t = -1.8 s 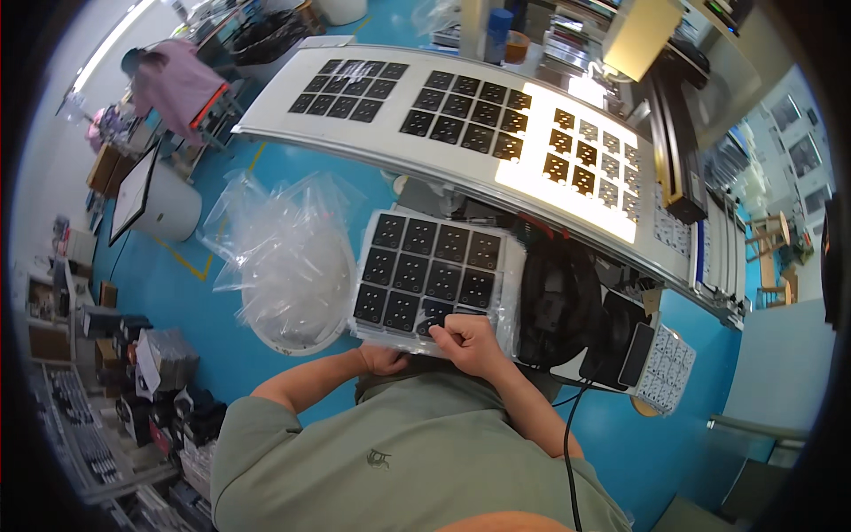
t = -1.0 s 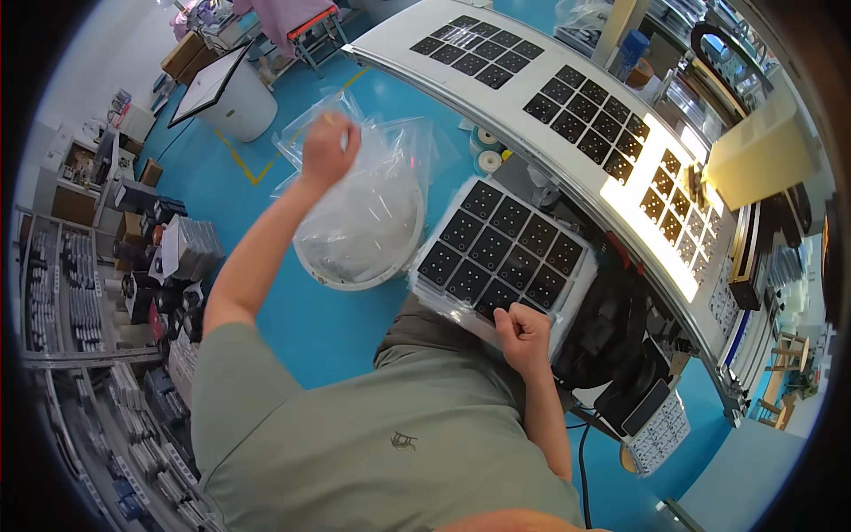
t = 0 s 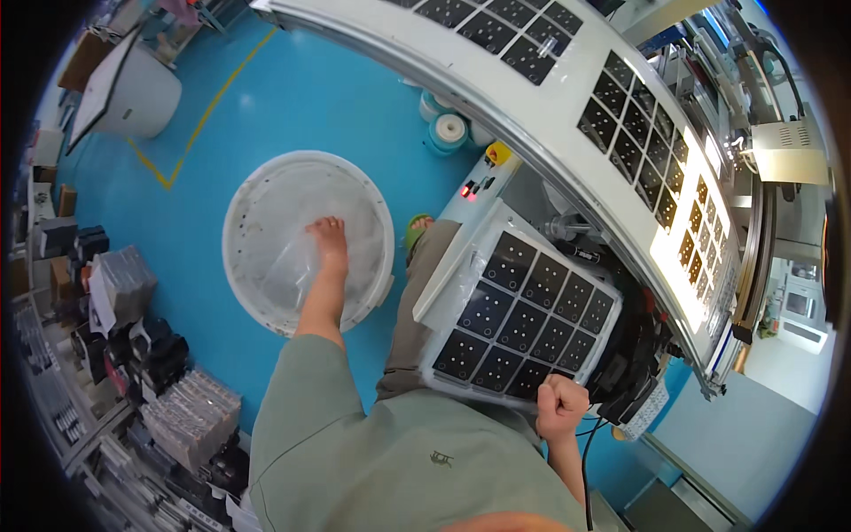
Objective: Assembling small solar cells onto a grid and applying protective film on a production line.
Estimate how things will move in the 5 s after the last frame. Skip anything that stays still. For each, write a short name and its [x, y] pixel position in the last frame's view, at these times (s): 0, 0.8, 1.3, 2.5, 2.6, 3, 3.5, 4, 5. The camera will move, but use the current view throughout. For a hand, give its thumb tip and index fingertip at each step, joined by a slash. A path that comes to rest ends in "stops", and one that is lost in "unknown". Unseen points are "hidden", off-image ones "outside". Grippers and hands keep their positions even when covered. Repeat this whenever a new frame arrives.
heap of crumpled clear plastic film: [308, 246] [327, 303] stops
clear protective film: [525, 323] [531, 325] [531, 318] [532, 326] [530, 325] [516, 325] [516, 320] [528, 333] [451, 239]
left hand: [340, 233]/[338, 222] [348, 243]/[349, 220] [477, 292]/[452, 231] [539, 402]/[572, 370] [537, 403]/[571, 371] [529, 412]/[556, 395] [531, 404]/[532, 401] [536, 411]/[536, 408] [459, 148]/[441, 145]
right hand: [543, 386]/[558, 406] [530, 386]/[544, 402] [551, 385]/[554, 394] [559, 384]/[557, 376] [556, 382]/[555, 377] [553, 385]/[544, 395] [556, 384]/[546, 390] [543, 404]/[529, 415] [540, 398]/[528, 408]

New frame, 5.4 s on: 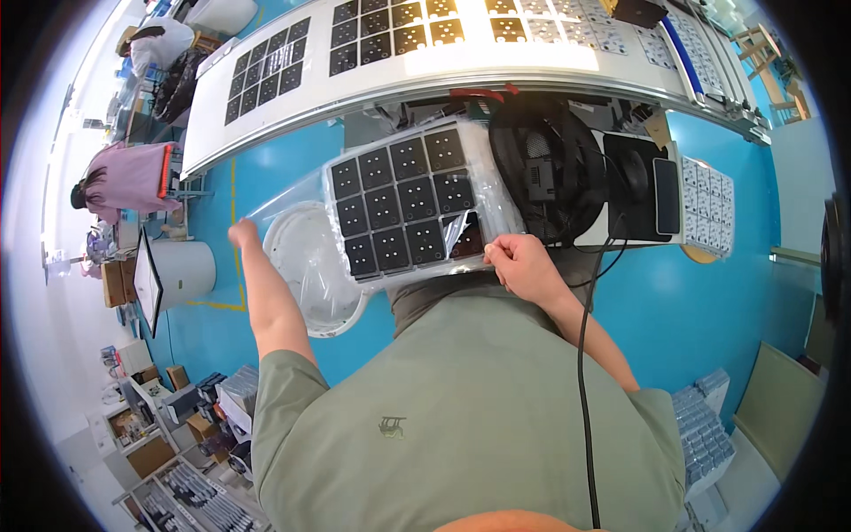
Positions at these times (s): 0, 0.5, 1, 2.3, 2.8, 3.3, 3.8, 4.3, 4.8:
sheet of twelve black cells: [403, 203] [406, 208] [403, 208] [390, 195] [388, 190] [388, 195] [393, 191] [396, 192] [400, 195]
clear protective film: [312, 213] [313, 266] [308, 284] hidden hidden hidden hidden hidden hidden
left hand: [253, 222]/[249, 228] [273, 264]/[275, 260] [324, 266]/[325, 268] [313, 224]/[324, 196] [315, 219]/[323, 191] [313, 223]/[322, 196] [322, 224]/[332, 199] stops
right hand: [492, 249]/[495, 267] [494, 250]/[495, 269] [487, 248]/[486, 263] [519, 282]/[523, 299] [716, 209]/[720, 217] [724, 63]/[743, 83] stops

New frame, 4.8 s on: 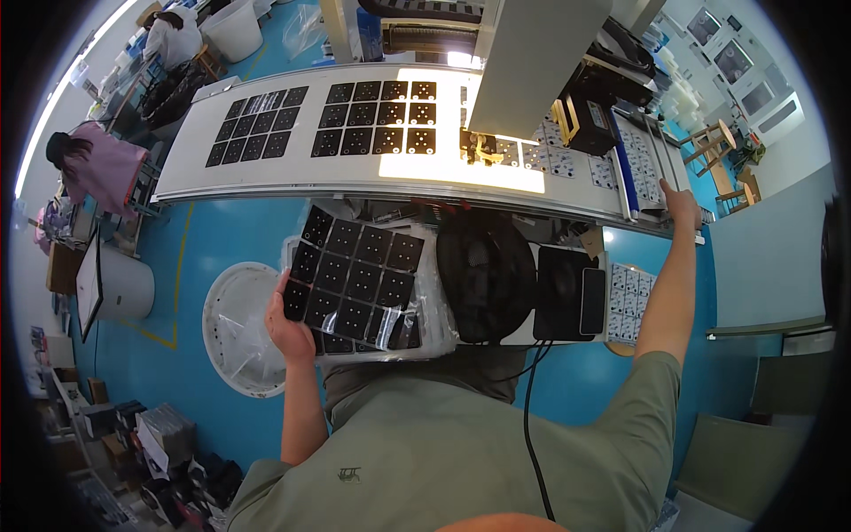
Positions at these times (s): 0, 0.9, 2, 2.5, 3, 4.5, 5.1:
sheet of twelve black cells: [352, 279] [310, 275] [316, 274] [320, 272] [321, 274] [265, 269] [123, 183]
pale patterned backing sheet: [636, 162] [636, 162] [632, 158] [736, 251] [679, 287] [626, 305] [618, 311]
left hand: [278, 295]/[290, 271] [240, 293]/[254, 271] [246, 291]/[260, 267] [249, 288]/[263, 265] [248, 288]/[260, 264] [192, 295]/[202, 268] [85, 204]/[89, 184]
right hand: [665, 180]/[688, 197] [659, 177]/[679, 198] [686, 195]/[687, 200] [768, 259]/[768, 257] [723, 305]/[720, 305] [659, 317]/[657, 316] [653, 297]/[648, 297]

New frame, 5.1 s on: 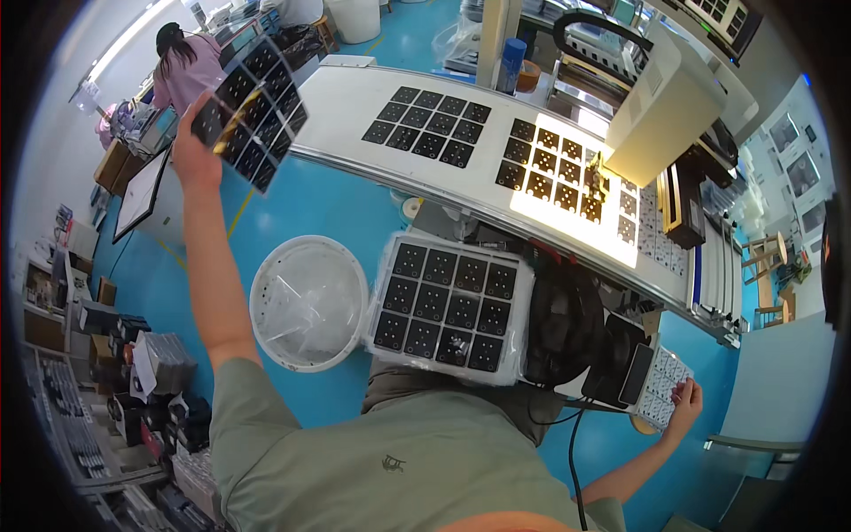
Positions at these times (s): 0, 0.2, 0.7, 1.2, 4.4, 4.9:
sheet of twelve black cells: [253, 113] [290, 94] [321, 116] [324, 106] [388, 112] [388, 112]
left hand: [199, 113]/[210, 95] [236, 93]/[244, 84] [309, 148]/[278, 144] [321, 131]/[287, 127] unknown
right hand: [693, 381]/[688, 381] [692, 388]/[688, 386] [688, 384]/[683, 385] [676, 393]/[671, 393] [651, 372]/[650, 365] [650, 371]/[650, 364]

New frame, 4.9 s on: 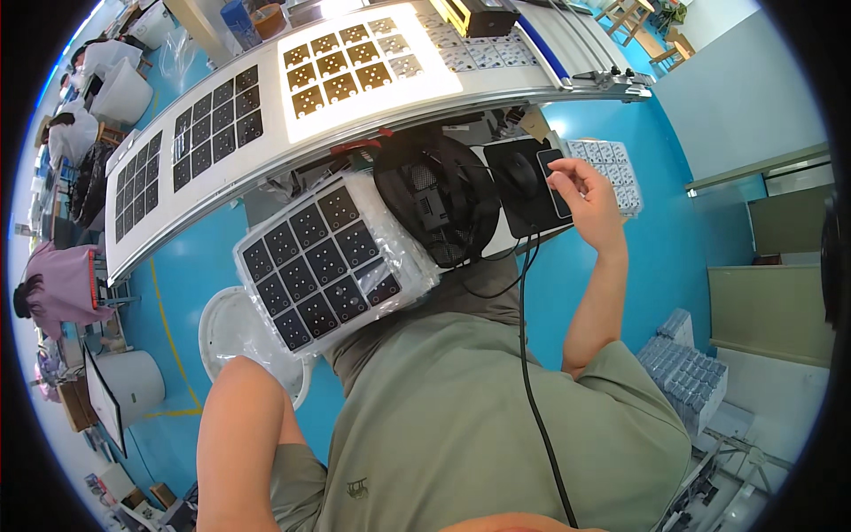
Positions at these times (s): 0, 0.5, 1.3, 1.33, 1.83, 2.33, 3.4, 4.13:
right hand: [560, 177]/[555, 169] [557, 176]/[551, 169] [660, 456]/[563, 403] [658, 457]/[563, 403] [576, 166]/[563, 178] [503, 301]/[509, 304] [419, 281]/[420, 285] [421, 279]/[424, 284]

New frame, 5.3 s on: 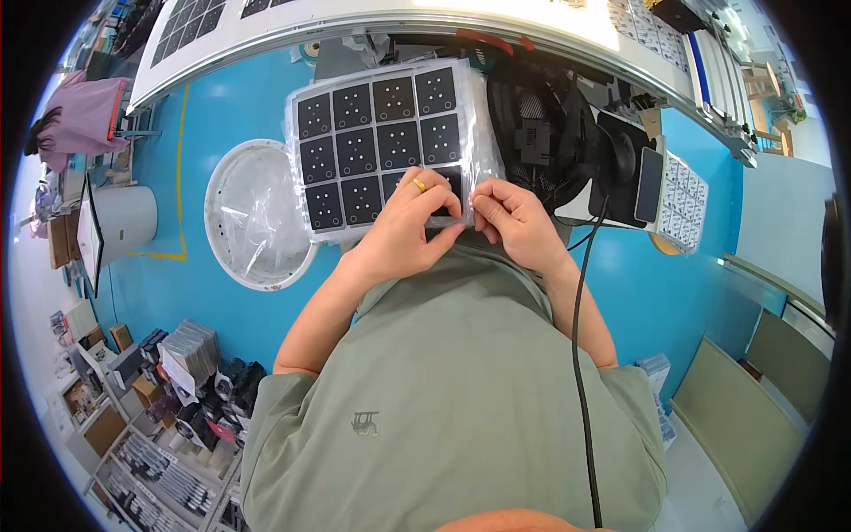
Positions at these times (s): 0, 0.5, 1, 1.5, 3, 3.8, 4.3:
left hand: [457, 229]/[455, 217] [455, 223]/[452, 219] [461, 228]/[447, 214] [441, 207]/[437, 207] [438, 203]/[436, 202] [433, 168]/[416, 168] [348, 93]/[327, 102]
right hand: [481, 201]/[475, 211] [499, 188]/[498, 186] [470, 209]/[468, 224] [481, 209]/[484, 217] [471, 210]/[467, 217] [473, 213]/[467, 232] [473, 212]/[468, 232]

